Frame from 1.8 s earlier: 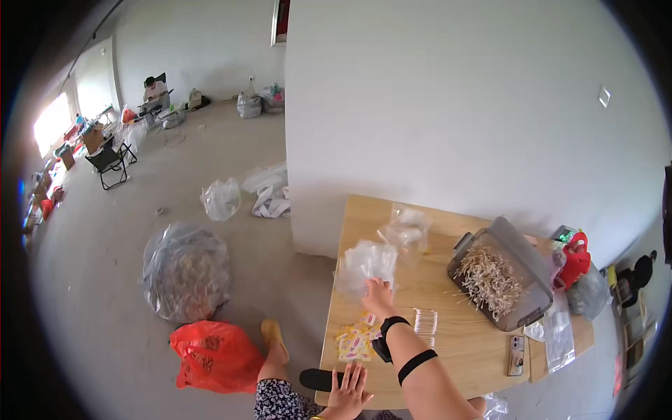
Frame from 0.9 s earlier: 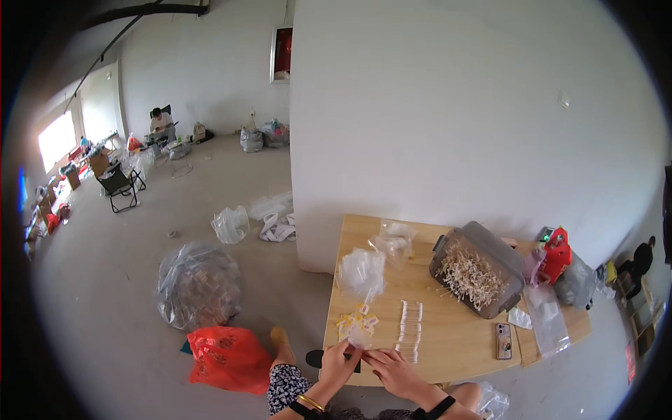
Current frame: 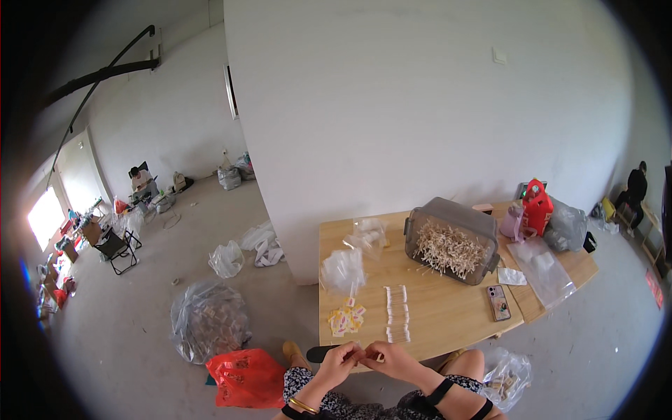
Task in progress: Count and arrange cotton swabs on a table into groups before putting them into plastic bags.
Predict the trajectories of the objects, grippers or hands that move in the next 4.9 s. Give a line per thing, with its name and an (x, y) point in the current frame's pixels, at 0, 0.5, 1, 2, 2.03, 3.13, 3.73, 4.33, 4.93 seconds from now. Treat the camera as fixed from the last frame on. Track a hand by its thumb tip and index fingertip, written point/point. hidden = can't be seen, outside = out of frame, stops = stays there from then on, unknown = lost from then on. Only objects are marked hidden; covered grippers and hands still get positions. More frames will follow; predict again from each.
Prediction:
small clear plastic bag: (358, 354) (363, 351) (355, 361) (304, 358) (304, 358) (315, 355) stops
group of cotton swabs: (398, 334) (398, 334) (398, 334) (398, 334) (398, 334) (400, 339) (395, 336) (397, 341) (396, 348)
left hand: (363, 354)/(360, 357) (373, 360)/(361, 330) (365, 373)/(356, 348) (314, 370)/(306, 352) (315, 370)/(307, 351) (364, 366)/(356, 351) (400, 360)/(392, 339) (401, 362)/(395, 342) (396, 363)/(381, 340)
right hand: (361, 363)/(364, 357) (372, 354)/(373, 356) (367, 364)/(365, 368) (376, 372)/(375, 375) (376, 372)/(375, 376) (407, 345)/(406, 338) (403, 342)/(398, 335) (405, 346)/(401, 336) (396, 362)/(406, 336)

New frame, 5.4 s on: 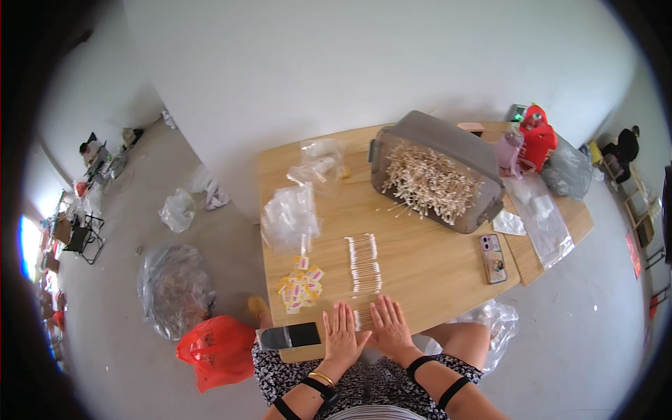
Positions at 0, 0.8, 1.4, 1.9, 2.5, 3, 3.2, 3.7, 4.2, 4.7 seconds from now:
yellow and pink paper label: hidden (297, 283) (301, 282) (316, 324) (323, 324) (322, 326) (321, 326) (298, 332) (293, 333) (285, 332)
group of cotton swabs: (364, 320) hidden hidden (327, 335) (327, 333) (322, 331) (323, 333) (299, 336) (295, 336) (288, 334)
left hand: (369, 332)/(345, 306) (301, 289)/(292, 286) (308, 285)/(298, 287) (314, 324)/(312, 323) (321, 321)/(313, 314) (298, 322)/(290, 321) (296, 335)/(288, 337) (295, 336)/(290, 338) (287, 332)/(276, 329) (288, 334)/(285, 331)

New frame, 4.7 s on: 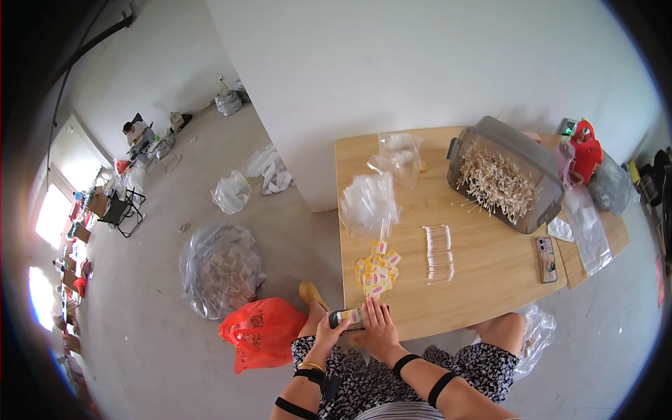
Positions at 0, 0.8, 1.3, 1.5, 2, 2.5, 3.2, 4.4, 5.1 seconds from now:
group of cotton swabs: (440, 267) (438, 268) (437, 273) (436, 283) (439, 286) (432, 286) (435, 290) (364, 318) (357, 320)
left hand: (348, 320)/(344, 317) (357, 326)/(342, 313) (423, 311)/(415, 289) (432, 305)/(424, 278) (435, 307)/(422, 278) (433, 303)/(413, 274) (433, 306)/(427, 278) (331, 305)/(341, 317) (330, 305)/(334, 316)
right hand: (353, 336)/(365, 304) (441, 273)/(436, 259) (437, 273)/(433, 268) (435, 284)/(432, 277) (433, 303)/(445, 275) (423, 302)/(437, 275) (420, 303)/(435, 274) (355, 338)/(366, 306) (362, 338)/(370, 308)

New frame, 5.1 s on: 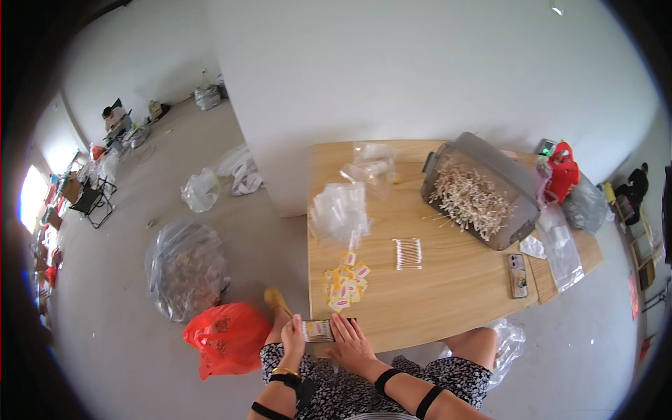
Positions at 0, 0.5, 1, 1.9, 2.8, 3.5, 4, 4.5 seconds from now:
small clear plastic bag: (316, 331) (308, 333) (297, 334) stops
group of cotton swabs: (408, 256) (406, 257) (406, 263) (403, 284) (402, 293) (397, 295) (390, 297) (380, 305)
left hand: (295, 314)/(299, 325) (290, 329)/(287, 324) (347, 323)/(345, 317) (386, 294)/(391, 272) (392, 309)/(387, 286) (389, 312)/(367, 283) (392, 312)/(372, 284) (339, 320)/(323, 294)
right hand: (328, 349)/(336, 318) (408, 269)/(408, 256) (407, 265)/(403, 255) (405, 298)/(406, 288) (407, 303)/(408, 296) (390, 316)/(407, 285) (382, 314)/(394, 284) (369, 323)/(385, 291)

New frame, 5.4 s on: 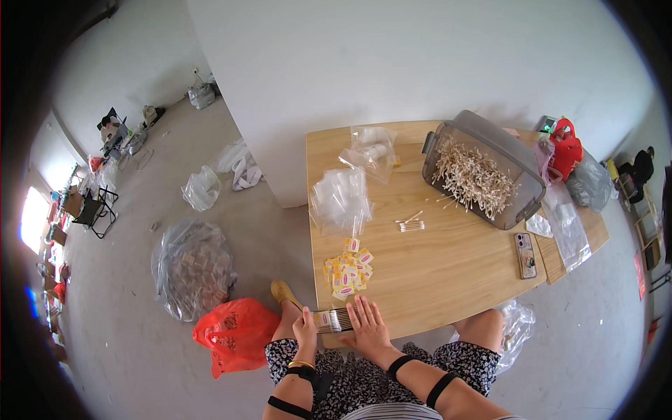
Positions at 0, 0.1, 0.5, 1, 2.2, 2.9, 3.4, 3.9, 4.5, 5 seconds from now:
group of cotton swabs: (342, 319) (338, 320) (344, 318) (328, 320) hidden hidden hidden hidden hidden hidden
small group of cotton swabs: (412, 225) (412, 225) (412, 225) (412, 225) (418, 238) (424, 268) (426, 269) stops
left hand: (305, 306)/(314, 322) (303, 306)/(313, 321) (301, 309)/(305, 322) (297, 312)/(294, 312) (420, 260)/(414, 233) (427, 295)/(422, 269) (429, 290)/(421, 265) (427, 288)/(421, 262) (425, 290)/(420, 264) (427, 292)/(424, 267)
right hand: (340, 337)/(351, 303) (332, 337)/(345, 303) (343, 335)/(358, 302) (352, 315)/(352, 299) (435, 207)/(435, 202) (444, 242)/(442, 237) (450, 212)/(452, 210) (438, 258)/(436, 254) (450, 234)/(450, 229) (454, 209)/(453, 205)

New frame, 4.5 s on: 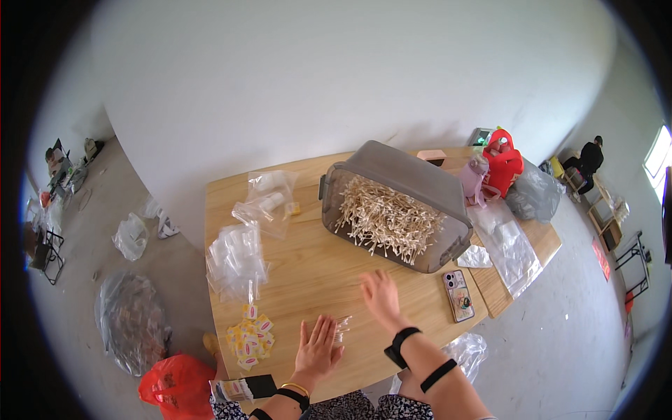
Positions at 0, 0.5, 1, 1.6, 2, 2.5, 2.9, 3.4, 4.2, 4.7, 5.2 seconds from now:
small group of cotton swabs: (339, 332) (339, 332) (339, 331) (335, 333) (333, 334) (330, 334) (328, 334) (327, 331) (326, 326) (327, 332) (334, 329)
right hand: (364, 285)/(362, 280) (369, 254)/(368, 249) (343, 291)/(345, 291) (337, 322)/(328, 314) (357, 325)/(354, 312) (350, 325)/(351, 311) stops

